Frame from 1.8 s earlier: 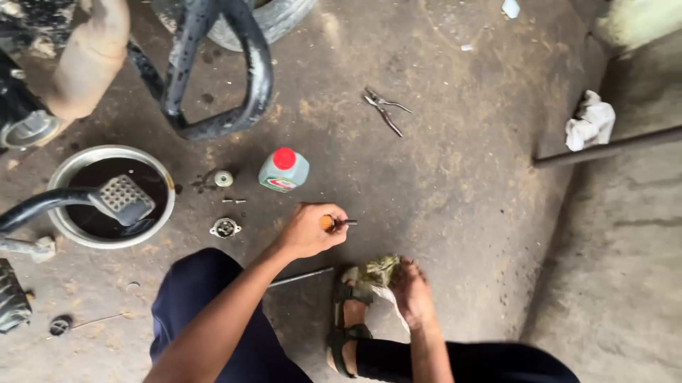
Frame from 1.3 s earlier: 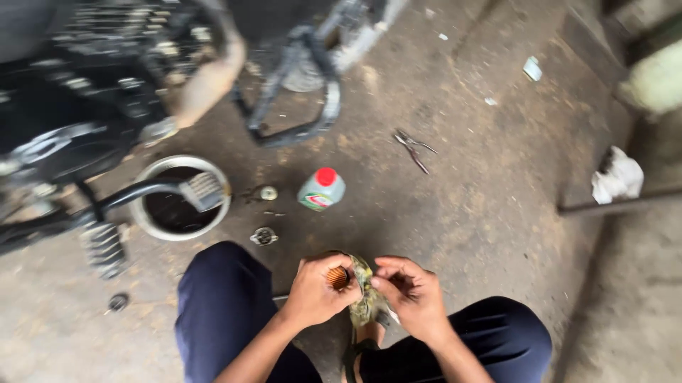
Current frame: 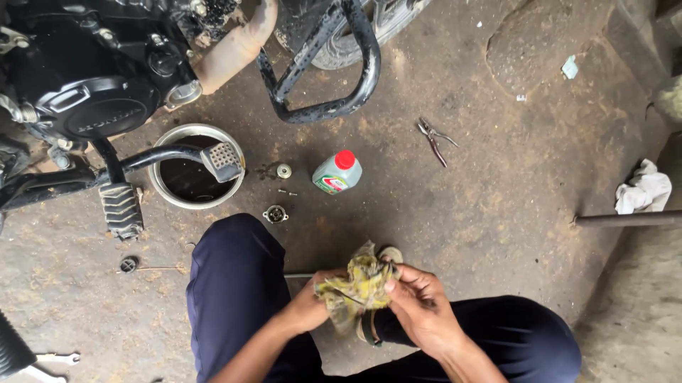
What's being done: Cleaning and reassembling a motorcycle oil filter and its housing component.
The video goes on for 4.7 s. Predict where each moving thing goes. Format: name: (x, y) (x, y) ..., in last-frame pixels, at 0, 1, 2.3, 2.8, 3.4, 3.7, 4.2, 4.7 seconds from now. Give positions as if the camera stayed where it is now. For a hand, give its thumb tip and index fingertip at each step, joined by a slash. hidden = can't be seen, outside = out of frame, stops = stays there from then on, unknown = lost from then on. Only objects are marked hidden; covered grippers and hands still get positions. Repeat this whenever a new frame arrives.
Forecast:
yellow stained rag: (357, 285) (368, 294) (360, 312) (370, 300) (362, 277) (350, 274) (365, 295) (371, 266)
orange oil filter: hidden hidden hidden hidden hidden (312, 277) (312, 293) (313, 314)
left hand: (354, 294)/(363, 281) (369, 298)/(369, 285) (363, 308)/(366, 306) (357, 305)/(353, 289) (359, 295)/(350, 284) (333, 267)/(325, 257) (337, 311)/(320, 309) (351, 310)/(345, 295)
right hand: (388, 279)/(374, 276) (383, 287)/(385, 290) (373, 301)/(377, 302) (372, 293)/(367, 283) (365, 273)/(361, 267) (385, 264)/(374, 262) (383, 276)/(376, 285) (417, 278)/(407, 280)

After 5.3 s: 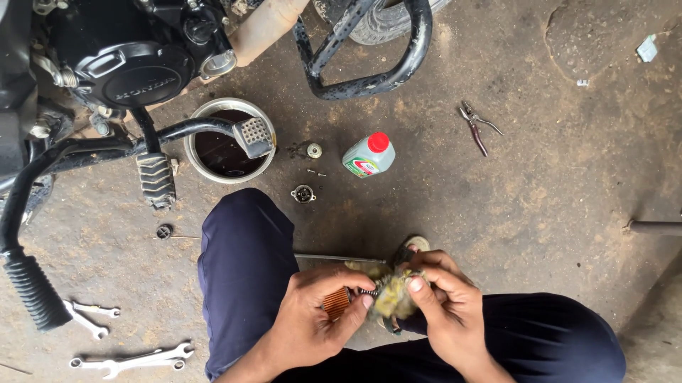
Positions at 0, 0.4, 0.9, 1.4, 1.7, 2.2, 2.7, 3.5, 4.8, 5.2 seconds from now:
yellow stained rag: (392, 292) (385, 278) (370, 258) (380, 331) (388, 301) (391, 314) (365, 283) (371, 274) (359, 283) (360, 271)
orange oil filter: (337, 301) (340, 301) (338, 307) (337, 312) (336, 305) (340, 316) hidden hidden (332, 316) (326, 309)
small metal coil spring: (368, 292) (365, 296) (368, 302) (368, 309) (366, 303) (370, 311) hidden hidden (374, 312) (362, 309)
left hand: (370, 301)/(372, 288) (377, 309)/(367, 289) (378, 313)/(375, 290) (378, 320)/(374, 303) (369, 311)/(372, 299) (376, 319)/(387, 300) (367, 303)/(362, 293) (357, 289)/(354, 284) (369, 323)/(371, 302) (359, 309)/(360, 296)
right hand: (413, 281)/(405, 278) (408, 285)/(400, 271) (383, 293)/(385, 281) (389, 301)/(384, 299) (385, 309)/(381, 297) (384, 305)/(382, 305) (367, 308)/(364, 299) (365, 292)/(369, 281) (382, 300)/(377, 297) (390, 280)/(381, 277)

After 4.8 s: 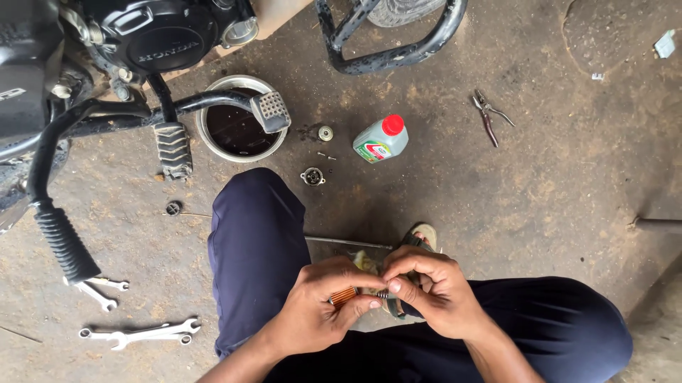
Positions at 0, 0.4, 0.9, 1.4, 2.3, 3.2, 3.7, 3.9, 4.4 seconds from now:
yellow stained rag: (369, 266) (370, 254) (393, 281) (375, 272) (385, 266) (389, 258) (388, 260) (388, 261) (372, 263)
orange oil filter: (343, 296) (336, 289) (329, 303) (309, 280) (327, 281) (335, 290) (341, 296) (340, 296) (346, 303)
small metal coil spring: (384, 294) (372, 290) (371, 291) (346, 272) (365, 281) (373, 284) (382, 293) (382, 295) (390, 299)
left hand: (380, 303)/(383, 283) (369, 290)/(371, 277) (371, 297)/(366, 283) (343, 277)/(347, 266) (362, 288)/(363, 273) (376, 296)/(375, 277) (382, 301)/(382, 284) (382, 302)/(382, 282) (389, 308)/(387, 290)
right hand: (392, 283)/(386, 280) (400, 263)/(391, 260) (390, 293)/(388, 286) (387, 284)/(381, 279) (398, 294)/(394, 280) (393, 288)/(394, 278) (392, 304)/(397, 295) (396, 310)/(397, 296) (397, 309)/(399, 287)

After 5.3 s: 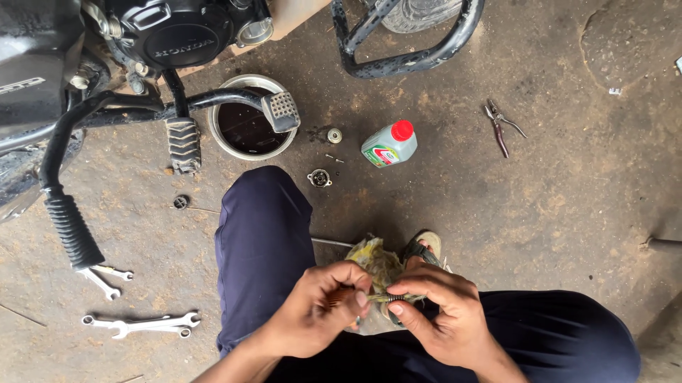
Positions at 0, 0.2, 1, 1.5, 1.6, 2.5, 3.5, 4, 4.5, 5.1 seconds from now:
yellow stained rag: (374, 266) (375, 271) (396, 267) (367, 288) (368, 280) (355, 353) (427, 259) (446, 235) (413, 241) (413, 241)
orange oil filter: (337, 320) (334, 323) (297, 289) (212, 325) (214, 313) hidden hidden hidden hidden hidden
small metal coil spring: (395, 298) (393, 300) (402, 297) (409, 295) (408, 289) (376, 333) (443, 272) (443, 295) (460, 315) (445, 311)
left hand: (366, 299)/(363, 302) (351, 294)/(355, 298) (308, 253)/(315, 276) (192, 270)/(207, 315) (211, 272)/(223, 301) (378, 324)/(346, 354) unknown
right hand: (390, 307)/(392, 288) (388, 307)/(392, 290) (404, 285)/(411, 271) (394, 303)/(406, 280) (396, 297)/(405, 276) (382, 341)/(391, 334) (430, 288)/(432, 280) (429, 296)/(423, 288) (440, 303)/(452, 296) (445, 299)/(456, 290)

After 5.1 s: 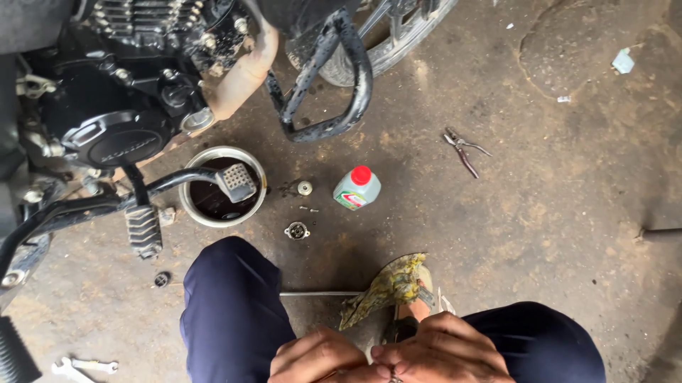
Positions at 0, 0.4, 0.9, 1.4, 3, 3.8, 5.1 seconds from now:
yellow stained rag: (388, 287) (388, 287) (388, 287) (405, 284) (380, 342) stops
orange oil filter: hidden outside (311, 354) hidden (295, 318) (283, 327) (355, 259)
small metal coil spring: (394, 379) (363, 370) (341, 360) hidden (361, 303) (337, 317) hidden
left hand: (385, 372)/(381, 364) (364, 373)/(351, 355) (330, 364)/(337, 343) outside (236, 342)/(296, 310) (183, 287)/(269, 259) unknown
right hand: (393, 365)/(402, 354) (365, 309)/(370, 278) (370, 317)/(371, 297) (391, 300)/(394, 297) (365, 308)/(362, 294) (346, 332)/(343, 307) (365, 269)/(360, 242)

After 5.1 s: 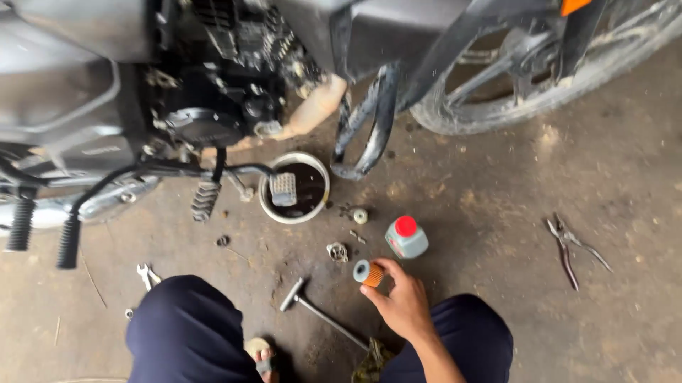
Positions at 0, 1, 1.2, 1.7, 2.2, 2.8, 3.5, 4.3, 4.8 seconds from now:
yellow stained rag: (372, 362) (372, 362) (372, 362) (372, 362) (372, 362) (372, 362) (359, 350) (298, 297) (298, 272)
orange oil filter: (369, 273) (306, 262) (302, 258) (316, 260) (322, 273) (400, 222) stops
round metal filter cover: (337, 252) (337, 252) (337, 252) (337, 252) (337, 252) (337, 252) (342, 242) (316, 273) (347, 259)
right hand: (362, 288)/(376, 261) (336, 267)/(336, 266) (335, 267)/(336, 262) (351, 272)/(356, 261) (349, 277)/(356, 264) (413, 235)/(449, 226) (370, 351)/(375, 341) (360, 269)/(360, 254) (369, 258)/(369, 239)

